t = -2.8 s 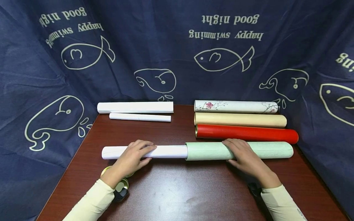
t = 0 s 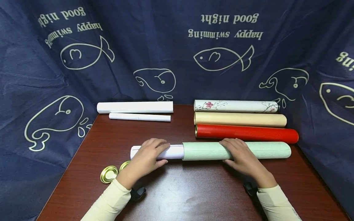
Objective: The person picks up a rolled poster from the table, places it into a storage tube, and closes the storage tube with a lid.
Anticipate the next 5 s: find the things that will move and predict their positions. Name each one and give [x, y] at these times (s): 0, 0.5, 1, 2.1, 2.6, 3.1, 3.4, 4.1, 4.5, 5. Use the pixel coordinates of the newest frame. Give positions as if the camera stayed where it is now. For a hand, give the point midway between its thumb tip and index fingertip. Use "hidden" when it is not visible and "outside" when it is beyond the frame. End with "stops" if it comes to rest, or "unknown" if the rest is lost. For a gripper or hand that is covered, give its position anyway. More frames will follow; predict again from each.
left hand: [171, 153] [167, 153] [179, 152] [164, 154] [162, 153] [178, 156] [184, 157] [152, 155] [139, 161] [135, 168]

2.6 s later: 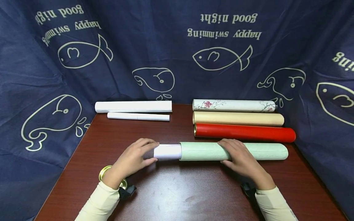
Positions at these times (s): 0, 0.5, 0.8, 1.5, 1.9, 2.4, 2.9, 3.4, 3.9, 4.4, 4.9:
gold metal lid: [126, 168] [126, 168] [126, 168] [126, 168] [126, 168] [126, 168] [127, 166] [141, 160] [165, 153] [174, 154] [174, 155]
left hand: [161, 153] [178, 155] [183, 156] [152, 155] [138, 160] [135, 168] [135, 167] [148, 160] [170, 153] [179, 154] [180, 155]

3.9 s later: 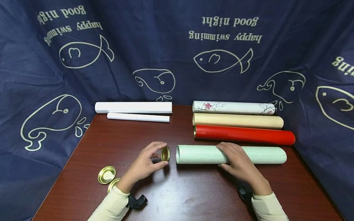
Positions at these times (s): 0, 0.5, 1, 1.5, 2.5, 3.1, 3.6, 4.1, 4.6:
mint green storage tube: [232, 155] [231, 156] [231, 158] [240, 154] [251, 147] stops
gold metal lid: [165, 154] [174, 155] [175, 156] [185, 152] [197, 145] stops
left hand: [171, 155] [180, 156] [180, 157] [184, 153] [153, 152] [146, 155] [134, 149] [132, 136] [140, 121]
right hand: [222, 156] [220, 158] [220, 159] [229, 155] [237, 147] [237, 146] [240, 145] [240, 128] [235, 120]

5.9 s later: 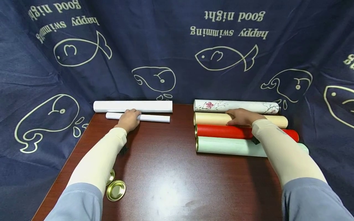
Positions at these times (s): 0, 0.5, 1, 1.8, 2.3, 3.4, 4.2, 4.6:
mint green storage tube: [252, 147] [252, 147] [252, 147] [252, 147] [252, 147] [252, 147] [252, 142] [249, 137]
gold metal lid: [197, 144] [197, 144] [197, 144] [197, 144] [197, 144] hidden [197, 138] [196, 135]
thin rolled white poster: [138, 117] [138, 121] [136, 122] [135, 122] [133, 123] [134, 142] [141, 146] [142, 146]
cream storage tube: [241, 120] [240, 119] [240, 119] [248, 112] [260, 131] [255, 156] [252, 155] [247, 153]
red storage tube: [247, 133] [247, 133] [247, 133] [247, 133] [247, 133] [247, 133] [246, 129] [245, 124]
left hand: [143, 117] [142, 120] [141, 122] [141, 122] [138, 122] [139, 142] [145, 145] [145, 146]
right hand: [229, 120] [228, 119] [224, 118] [226, 113] [235, 129] [233, 154] stops

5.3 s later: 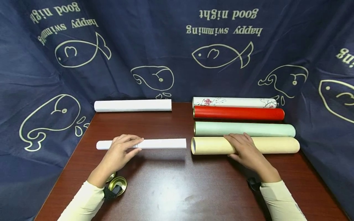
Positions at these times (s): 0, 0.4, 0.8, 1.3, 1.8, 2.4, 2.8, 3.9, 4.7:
thin rolled white poster: [142, 144] [144, 145] [146, 146] [161, 145] [170, 148] [178, 150] [182, 151] stops
left hand: [145, 146] [148, 147] [151, 148] [166, 146] [176, 150] [184, 151] [188, 152] [168, 152] [161, 155]

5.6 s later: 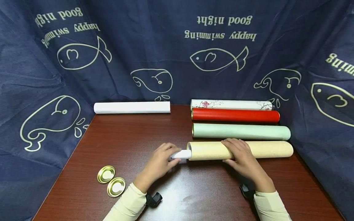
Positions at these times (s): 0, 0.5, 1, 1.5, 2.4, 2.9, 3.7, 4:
left hand: [184, 156] [183, 153] [185, 154] [194, 155] [125, 160] [115, 168] [116, 173] [115, 176]

